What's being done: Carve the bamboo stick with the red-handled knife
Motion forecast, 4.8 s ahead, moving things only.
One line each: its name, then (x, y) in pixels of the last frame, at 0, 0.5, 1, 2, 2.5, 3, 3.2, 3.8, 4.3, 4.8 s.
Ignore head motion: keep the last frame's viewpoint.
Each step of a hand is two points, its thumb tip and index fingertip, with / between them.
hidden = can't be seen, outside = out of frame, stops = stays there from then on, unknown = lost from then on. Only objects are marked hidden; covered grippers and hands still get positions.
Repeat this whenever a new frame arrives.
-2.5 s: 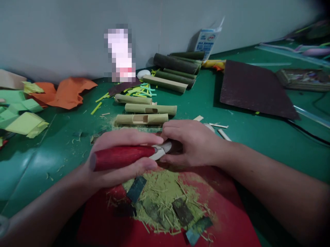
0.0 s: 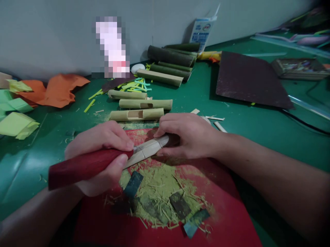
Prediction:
red-handled carving knife: (93, 165) (93, 170) (103, 163) (119, 153) (105, 170) (105, 166) (117, 160) (119, 159) (119, 155) (103, 165)

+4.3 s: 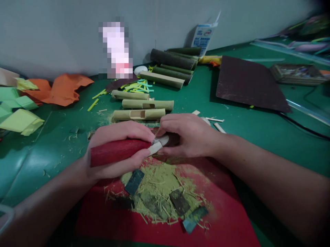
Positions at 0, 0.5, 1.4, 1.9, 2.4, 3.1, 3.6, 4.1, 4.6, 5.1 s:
red-handled carving knife: (123, 151) (108, 159) (121, 151) (97, 166) (109, 155) (91, 156) (118, 150) (122, 151) stops
left hand: (148, 151)/(156, 144) (136, 150)/(144, 151) (148, 150)/(155, 143) (135, 151)/(143, 154) (137, 150)/(147, 147) (129, 150)/(138, 147) (144, 151)/(152, 140) (150, 152)/(156, 142) (149, 151)/(156, 142) (149, 151)/(154, 140)

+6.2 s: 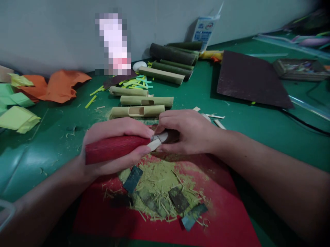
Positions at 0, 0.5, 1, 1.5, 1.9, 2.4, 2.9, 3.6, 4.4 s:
red-handled carving knife: (121, 148) (119, 135) (126, 120) (123, 133) (120, 147) (119, 153) (108, 158) (114, 147) (117, 160)
left hand: (149, 149)/(156, 138) (146, 144)/(148, 131) (139, 118)/(142, 120) unknown

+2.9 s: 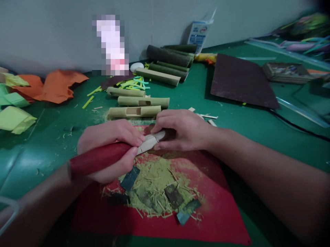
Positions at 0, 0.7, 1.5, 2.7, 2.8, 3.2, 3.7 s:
red-handled carving knife: (105, 157) (111, 146) (114, 159) (114, 150) (116, 150) (115, 153) (92, 164)
left hand: (133, 145)/(142, 150) (140, 145)/(146, 136) (146, 151)/(152, 150) (144, 147)/(151, 139) (145, 147)/(152, 140) (145, 147)/(154, 143) (133, 147)/(137, 153)

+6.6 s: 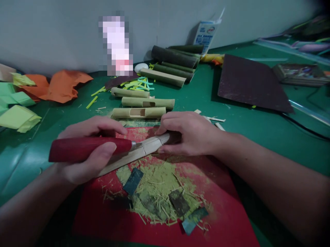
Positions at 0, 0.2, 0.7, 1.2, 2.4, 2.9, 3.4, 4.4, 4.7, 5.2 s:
red-handled carving knife: (94, 148) (92, 153) hidden hidden hidden (100, 130) (100, 170) (119, 156) (122, 152) (122, 147)
left hand: (118, 141)/(124, 134) (114, 147)/(120, 139) unknown

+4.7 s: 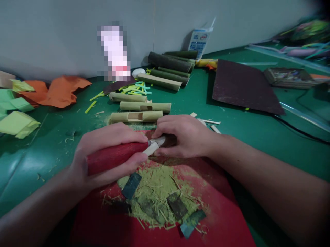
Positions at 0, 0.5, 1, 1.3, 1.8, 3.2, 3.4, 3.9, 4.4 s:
red-handled carving knife: (120, 156) (119, 151) (100, 153) (94, 165) (88, 165) (107, 164) (94, 167) (89, 168) (112, 159)
left hand: (145, 156)/(149, 143) (143, 147)/(150, 143) (134, 146)/(140, 146) (128, 150)/(137, 152) (123, 149)/(128, 154) (134, 153)/(143, 157) (129, 151)/(138, 156) (128, 151)/(133, 156) (141, 156)/(148, 146)

